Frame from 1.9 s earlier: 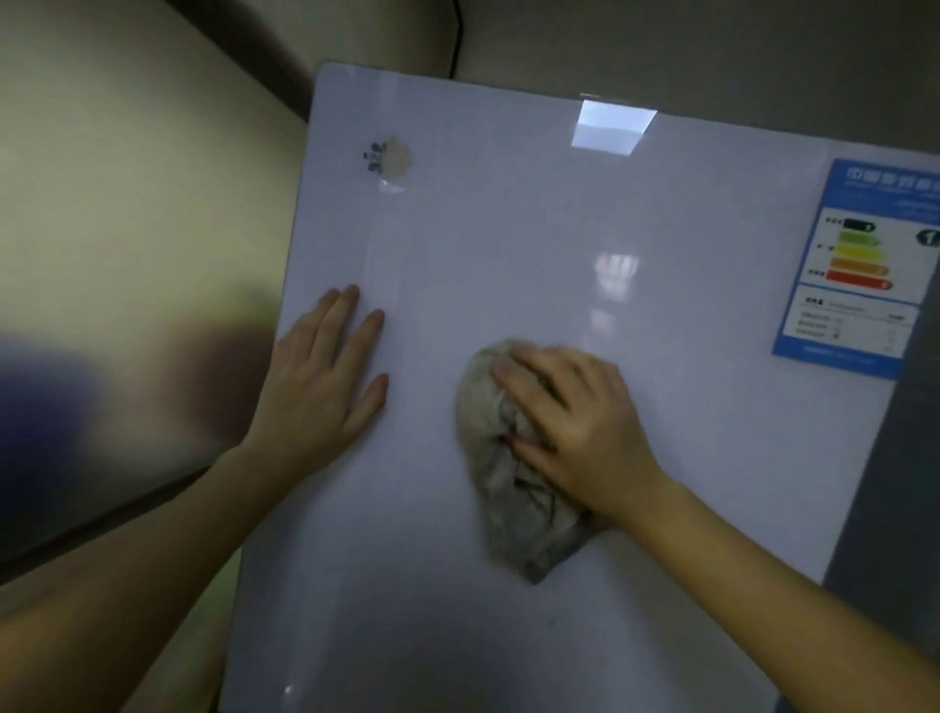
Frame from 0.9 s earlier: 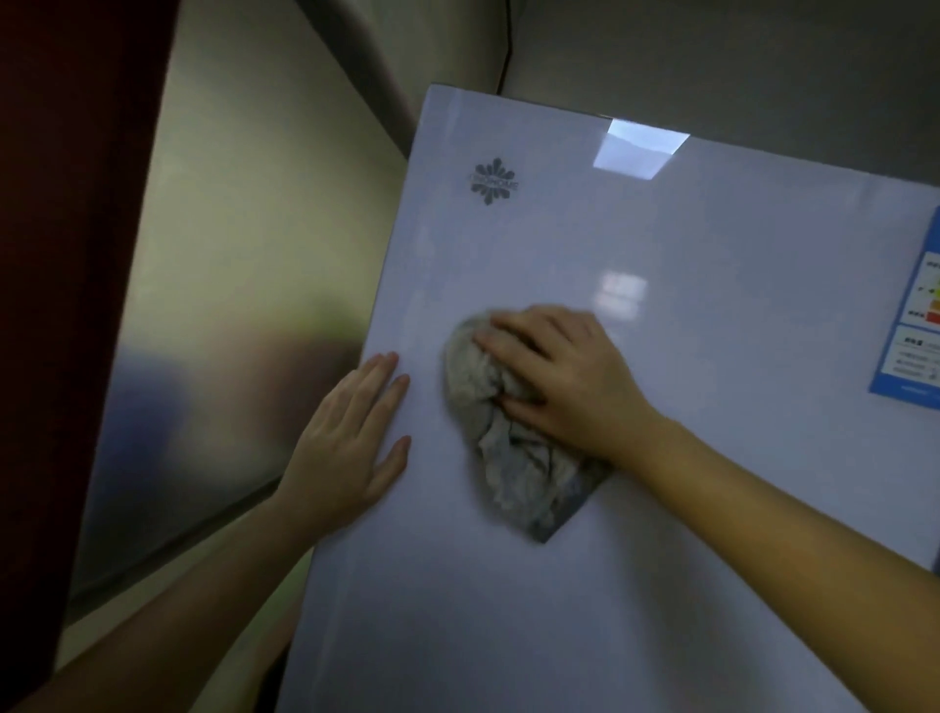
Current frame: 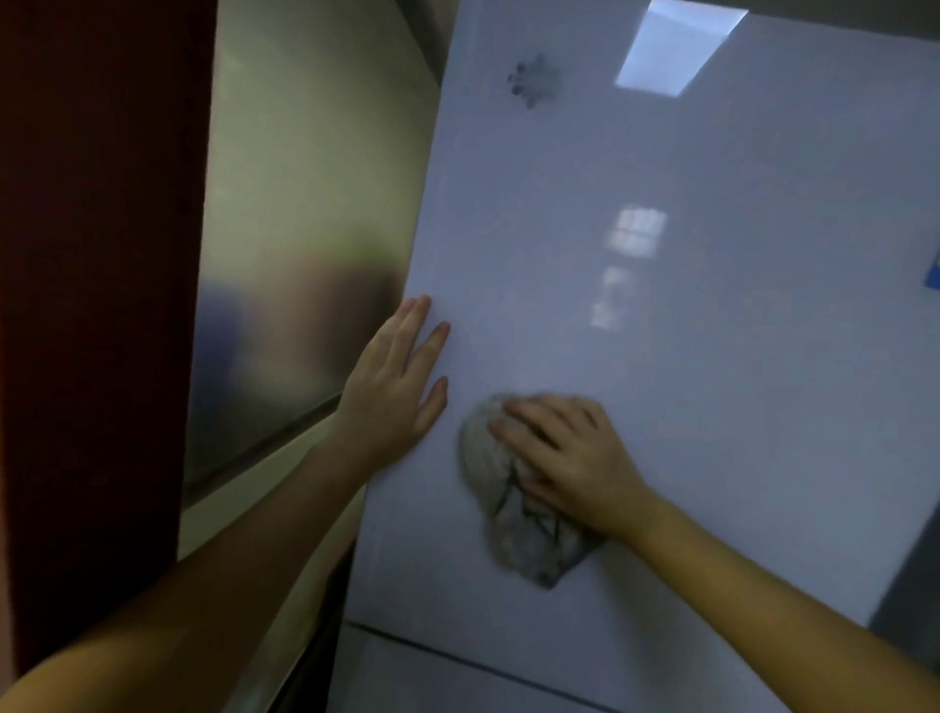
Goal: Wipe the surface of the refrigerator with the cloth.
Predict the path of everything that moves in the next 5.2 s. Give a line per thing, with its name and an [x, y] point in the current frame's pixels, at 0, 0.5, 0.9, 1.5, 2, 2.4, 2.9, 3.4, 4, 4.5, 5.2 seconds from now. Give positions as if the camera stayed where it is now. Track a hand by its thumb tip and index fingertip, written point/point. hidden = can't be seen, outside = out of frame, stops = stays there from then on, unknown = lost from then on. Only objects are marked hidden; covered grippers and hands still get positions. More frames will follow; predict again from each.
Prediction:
grey cleaning cloth: [520, 492] [560, 595] [722, 414] [782, 591] [881, 485] [843, 594] [772, 576] [773, 419] [747, 358] [537, 163] [620, 156]
left hand: [440, 370]/[434, 321] [480, 401]/[477, 353] [565, 397]/[560, 342] [619, 415]/[607, 358] [620, 417]/[605, 358] [627, 425]/[610, 364] [609, 427]/[592, 370] [563, 403]/[547, 348] [515, 341]/[502, 289] [487, 338]/[485, 284] [479, 351]/[470, 300]
right hand: [514, 451]/[501, 414] [540, 552]/[521, 529] [723, 370]/[743, 314] [766, 547]/[735, 512] [882, 444]/[926, 389] [821, 560]/[822, 507] [754, 530]/[738, 486] [771, 379]/[794, 318] [756, 313]/[786, 254] [544, 113]/[568, 37] [636, 100]/[672, 20]

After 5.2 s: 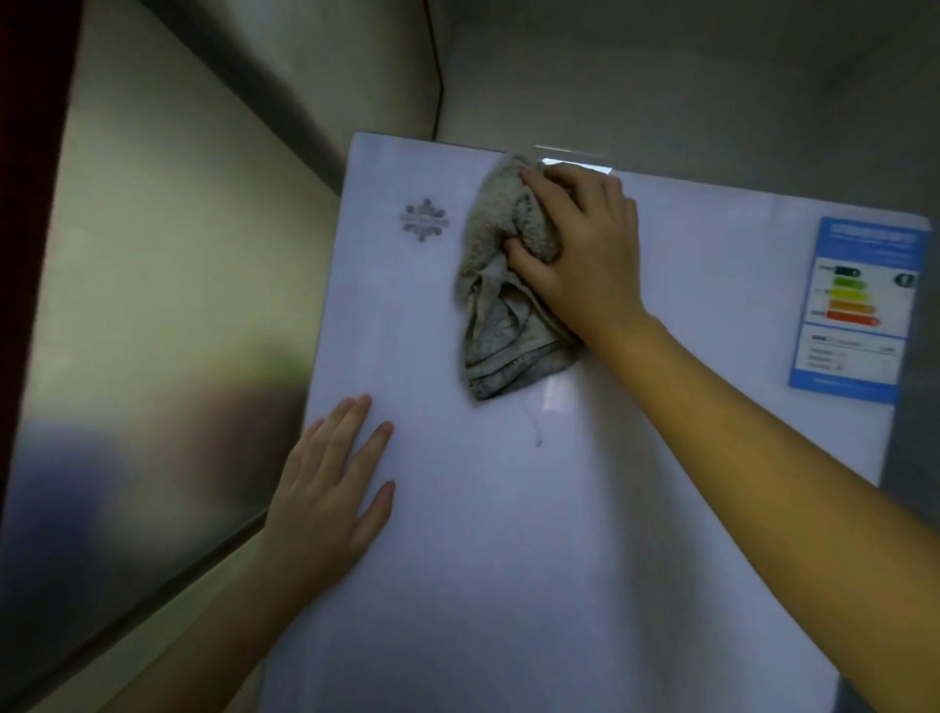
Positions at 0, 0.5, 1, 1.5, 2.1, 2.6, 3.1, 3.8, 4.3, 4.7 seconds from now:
grey cleaning cloth: [507, 282] [700, 348] [685, 363] [664, 381] [468, 391] [717, 495] [459, 443] [626, 499] [755, 537] [494, 513]
left hand: [387, 476]/[377, 420] [411, 468]/[382, 416] [408, 470]/[382, 414] [398, 472]/[381, 414] [377, 483]/[368, 426] [378, 487]/[366, 427] [350, 529]/[335, 474] [371, 542]/[351, 482] [397, 539]/[377, 480] [356, 578]/[342, 519]
right hand: [513, 238]/[533, 174] [719, 299]/[728, 266] [679, 324]/[721, 276] [662, 339]/[699, 294] [460, 355]/[476, 302] [707, 463]/[740, 412] [451, 412]/[461, 360] [620, 466]/[639, 417] [747, 503]/[783, 454] [488, 482]/[499, 431]

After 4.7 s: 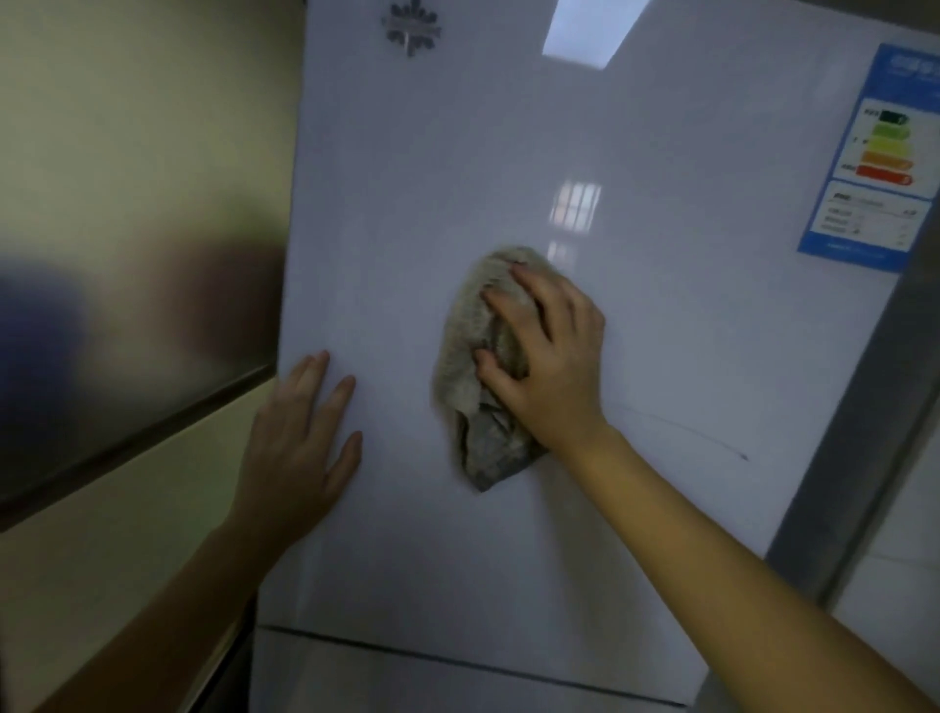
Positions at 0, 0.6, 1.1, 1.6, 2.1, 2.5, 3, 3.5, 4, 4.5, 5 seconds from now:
grey cleaning cloth: [489, 370] [511, 426] [745, 500] [480, 477] [458, 486] [691, 555] [691, 573] [467, 549] [394, 548] [649, 613] [666, 640]
left hand: [353, 426]/[337, 373] [355, 451]/[331, 392] [370, 446]/[341, 396] [333, 461]/[320, 412] [340, 462]/[330, 413] [367, 470]/[349, 421] [356, 474]/[343, 422] [337, 473]/[335, 427] [342, 482]/[342, 431] [359, 492]/[342, 435] [354, 497]/[345, 441]
right hand: [485, 341]/[499, 289] [513, 395]/[522, 354] [745, 479]/[772, 440] [480, 447]/[484, 406] [463, 458]/[466, 420] [692, 536]/[707, 496] [687, 559]/[704, 520] [468, 528]/[467, 489] [401, 524]/[400, 489] [653, 600]/[667, 565] [664, 631]/[684, 596]

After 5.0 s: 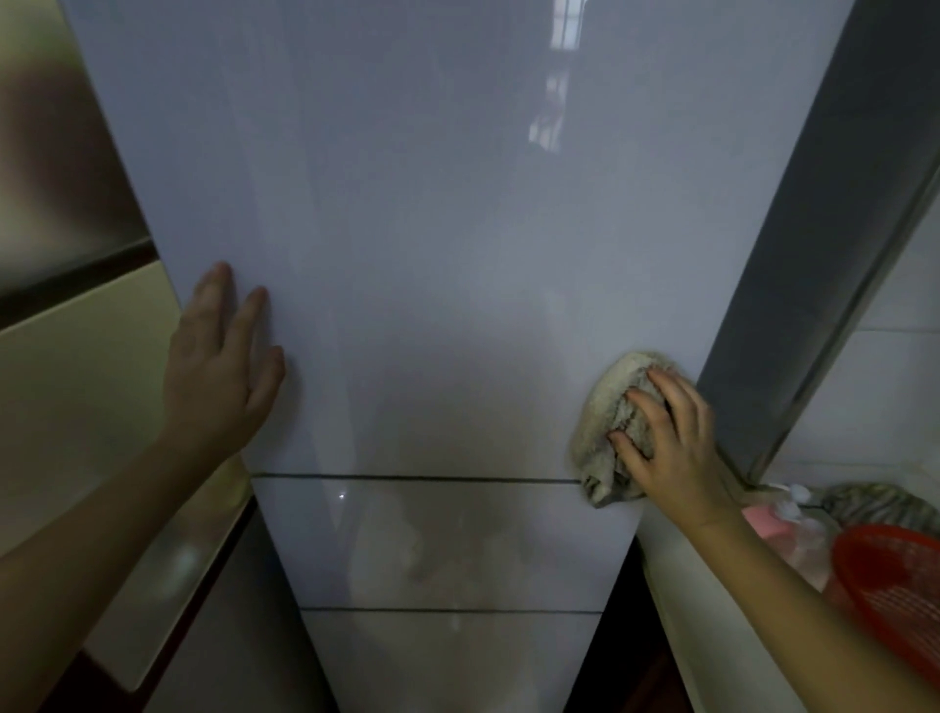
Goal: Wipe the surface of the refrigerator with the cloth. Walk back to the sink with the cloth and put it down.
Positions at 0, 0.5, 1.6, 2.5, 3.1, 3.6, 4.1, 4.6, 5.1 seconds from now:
grey cleaning cloth: [617, 426] [478, 450] [506, 438] outside outside outside hidden hidden hidden
left hand: [273, 342]/[248, 288] [274, 361]/[258, 313] [284, 365]/[264, 317] outside outside outside outside unknown
right hand: [617, 420]/[634, 385] [477, 441]/[481, 407] [510, 425]/[519, 393] outside outside outside unknown

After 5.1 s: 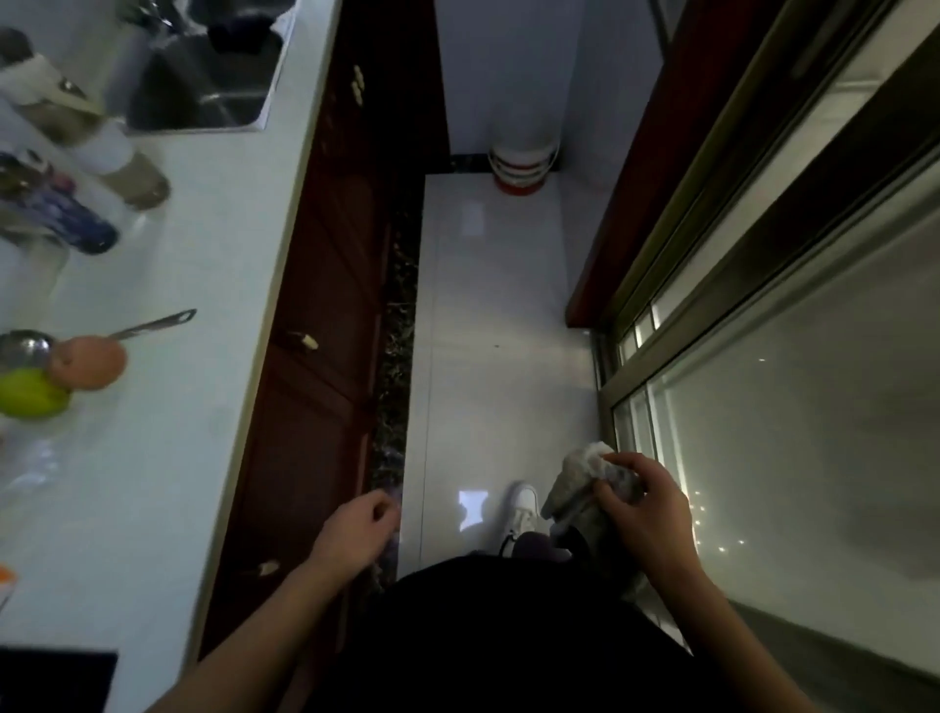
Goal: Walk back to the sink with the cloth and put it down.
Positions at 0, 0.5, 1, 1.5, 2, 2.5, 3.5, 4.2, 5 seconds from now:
grey cleaning cloth: [590, 503] [534, 300] [533, 168] [513, 63] [497, 4] outside outside outside outside
left hand: [398, 507]/[403, 518] [369, 408]/[375, 416] [397, 214]/[397, 224] [391, 151]/[395, 151] [387, 76]/[388, 85] outside outside outside outside
right hand: [595, 488]/[602, 464] [534, 278]/[534, 258] [538, 156]/[545, 139] [513, 53]/[517, 42] outside outside outside outside outside

